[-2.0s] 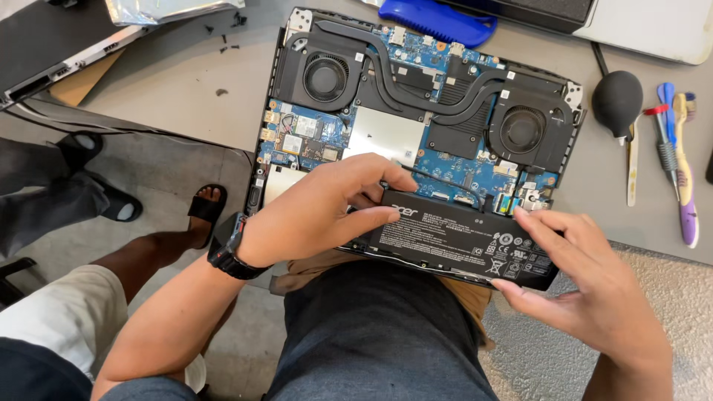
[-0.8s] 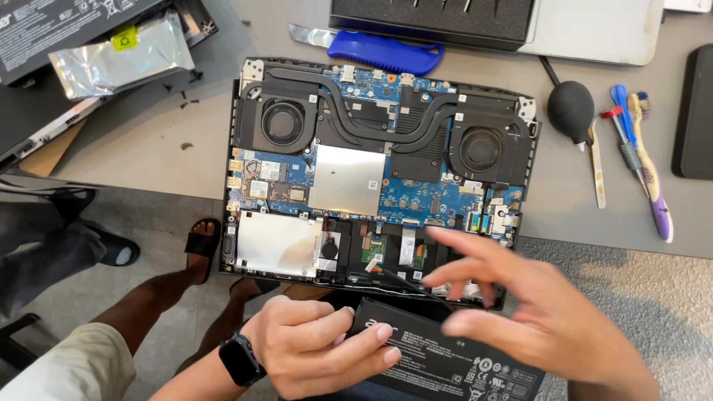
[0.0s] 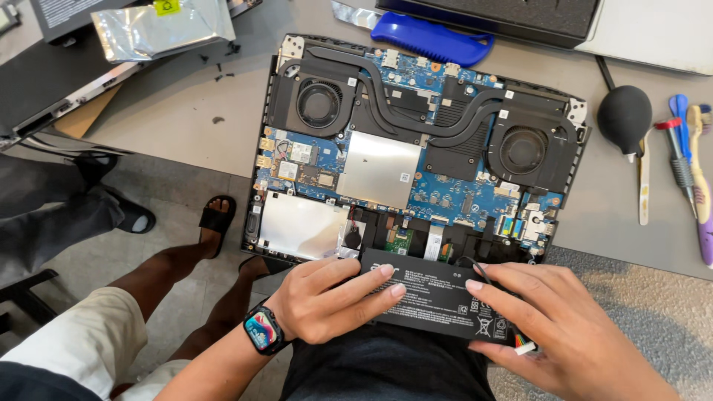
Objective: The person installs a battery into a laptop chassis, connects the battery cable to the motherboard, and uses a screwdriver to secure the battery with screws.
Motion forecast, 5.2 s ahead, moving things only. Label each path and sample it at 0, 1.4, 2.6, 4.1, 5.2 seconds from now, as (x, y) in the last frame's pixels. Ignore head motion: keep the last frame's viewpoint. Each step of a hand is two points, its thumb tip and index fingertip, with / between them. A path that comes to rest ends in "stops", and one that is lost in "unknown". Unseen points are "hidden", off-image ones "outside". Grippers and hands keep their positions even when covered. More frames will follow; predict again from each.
black Acer laptop battery: (446, 299) (427, 262) (434, 262) stops
left hand: (385, 302)/(398, 290) (364, 280)/(363, 252) (373, 281)/(372, 257) (372, 280)/(365, 253) (373, 289)/(372, 250)
right hand: (478, 354)/(471, 284) (462, 322)/(461, 273) (463, 301)/(484, 291) (509, 311)/(505, 285) (517, 315)/(518, 276)

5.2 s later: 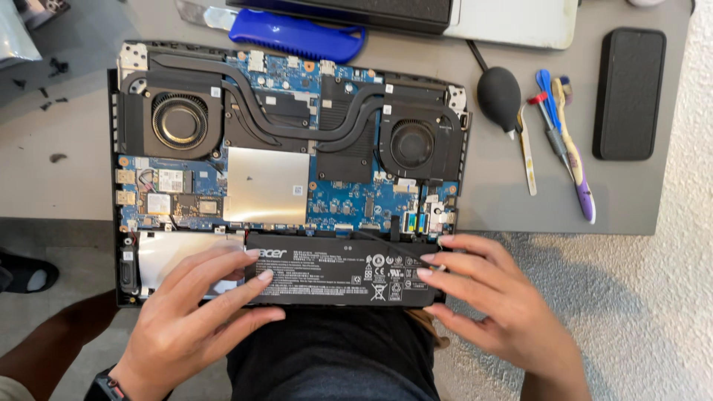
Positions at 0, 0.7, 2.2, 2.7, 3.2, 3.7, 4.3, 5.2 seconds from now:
left hand: (278, 317)/(266, 276) (280, 316)/(268, 277) (303, 287)/(325, 288) (359, 294)/(362, 290) (360, 294)/(363, 275) (310, 283)/(297, 252) (258, 280)/(265, 261) (312, 389)/(347, 344)
right hand: (429, 311)/(421, 273) (425, 307)/(413, 275) (480, 270)/(503, 241) (428, 296)/(450, 273) (440, 294)/(449, 267) (426, 290)/(450, 253) (417, 287)/(443, 231) (421, 252)/(435, 224)

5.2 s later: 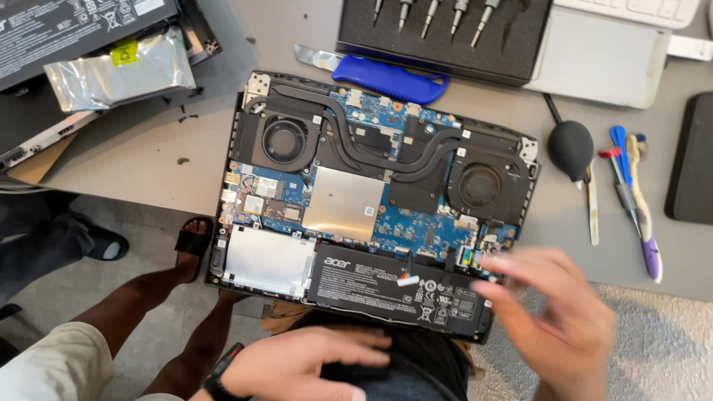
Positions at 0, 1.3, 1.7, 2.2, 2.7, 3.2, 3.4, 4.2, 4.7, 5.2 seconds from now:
black Acer laptop battery: (396, 291) (403, 294) (403, 297) (396, 292) (381, 287) (393, 298) (400, 299) (395, 307) (395, 307) (395, 283)
left hand: (360, 395)/(391, 360) (436, 266)/(428, 262) (420, 290)/(429, 263) (412, 303)/(416, 290) (377, 303)/(386, 249) (415, 256)/(432, 227) (416, 253)/(429, 226) (407, 287)/(425, 278) (401, 313)/(421, 300) (401, 310)/(406, 307)
right hand: (476, 286)/(494, 262) (480, 266)/(470, 260) (458, 276)/(442, 261) (449, 286)/(433, 275) (478, 222)/(515, 179) (459, 247)/(470, 232) (444, 245)/(469, 260) (426, 268)/(436, 268) (447, 299)/(442, 273) (442, 294)/(432, 281)

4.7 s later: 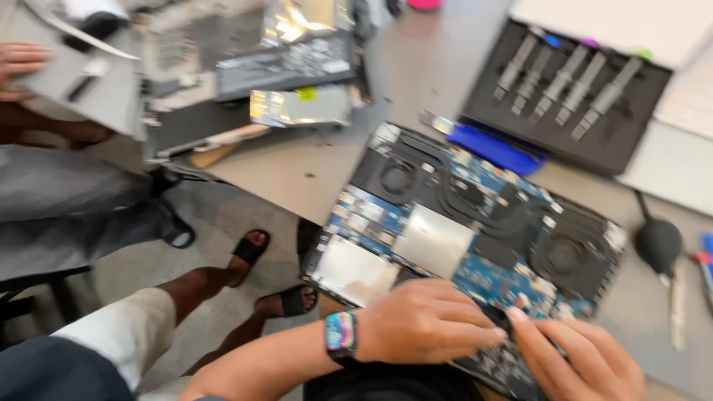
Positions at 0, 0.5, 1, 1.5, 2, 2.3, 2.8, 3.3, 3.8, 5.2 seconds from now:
black Acer laptop battery: (468, 340) (469, 318) (468, 316) (471, 313) (470, 322) (471, 321) (465, 321) (459, 321) (457, 322) (469, 324)
left hand: (480, 343)/(500, 336) (478, 342)/(480, 342) (477, 340)/(477, 339) (486, 338)/(478, 337) (497, 335)/(506, 328) (499, 336)/(506, 330) (494, 335)/(502, 331) (487, 334)/(484, 307) (424, 338)/(433, 272) (407, 343)/(419, 266)
right hand: (516, 346)/(515, 319) (517, 337)/(508, 322) (524, 340)/(502, 314) (495, 352)/(528, 347) (521, 350)/(552, 343) (521, 345)/(550, 336) (518, 326)/(534, 328) unknown

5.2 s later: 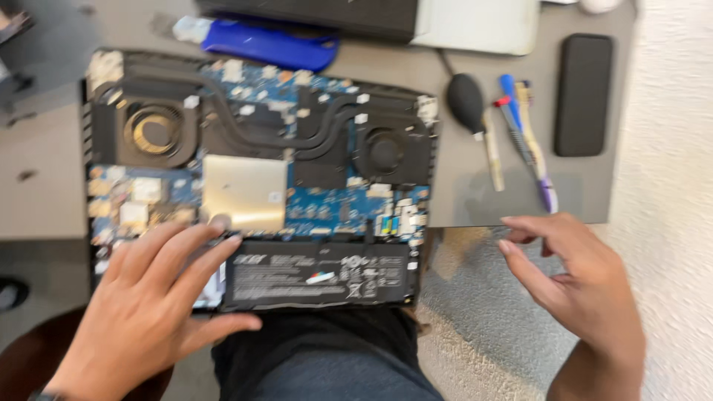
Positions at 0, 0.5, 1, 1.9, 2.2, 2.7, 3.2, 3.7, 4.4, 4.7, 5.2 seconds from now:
black Acer laptop battery: (316, 276) (315, 275) (314, 274) (314, 275) (313, 275) (313, 274) (313, 272) (313, 272) (313, 271) (316, 279) (304, 286)
curved metal tweezers: (492, 154) (475, 154) (527, 194) (418, 318) (420, 319) (420, 316) (421, 306) (423, 316) (424, 310) (441, 312) (277, 351)
left hand: (257, 327)/(234, 240) (334, 319)/(322, 255) (335, 314)/(322, 246) (337, 308)/(325, 240) (336, 307)/(325, 240) (337, 306)/(326, 238) (338, 305)/(324, 239) (337, 307)/(324, 238) (338, 305)/(323, 240) (312, 333)/(309, 259) (266, 296)/(245, 279)
right hand: (506, 248)/(507, 219) (477, 147)/(487, 148) (530, 215)/(526, 213) (411, 313)/(411, 312) (412, 310)/(410, 309) (410, 314)/(411, 310) (414, 311)/(411, 308) (415, 311)/(420, 310) (416, 305)/(418, 310) (430, 313)/(433, 308) (271, 355)/(264, 348)

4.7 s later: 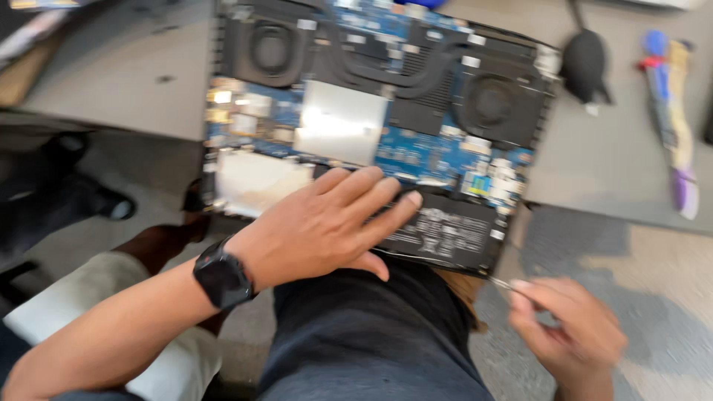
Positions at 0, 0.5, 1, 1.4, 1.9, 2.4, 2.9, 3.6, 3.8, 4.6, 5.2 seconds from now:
black Acer laptop battery: (403, 223) (388, 226) (393, 220) (394, 217) (394, 218) (396, 216) (394, 216) (399, 216) (400, 218) (392, 221) (405, 216)
curved metal tweezers: (524, 295) (347, 283) (353, 266) (346, 261) (348, 260) (346, 260) (348, 257) (353, 253) (353, 257) (507, 280) (407, 280)
left hand: (389, 273)/(404, 198) (354, 225)/(338, 204) (350, 241)/(349, 200) (355, 222)/(350, 197) (354, 214)/(354, 197) (355, 217)/(351, 198) (354, 212)/(351, 199) (357, 222)/(360, 200) (353, 223)/(356, 200) (378, 249)/(365, 186) (384, 239)/(375, 206)
right hand: (513, 292)/(518, 287) (347, 282)/(343, 273) (343, 263)/(343, 254) (339, 259)/(341, 252) (342, 257)/(342, 253) (341, 258)/(343, 255) (342, 253)/(343, 251) (345, 252)/(349, 253) (356, 268)/(341, 254) (502, 279)/(507, 270) (403, 283)/(408, 276)

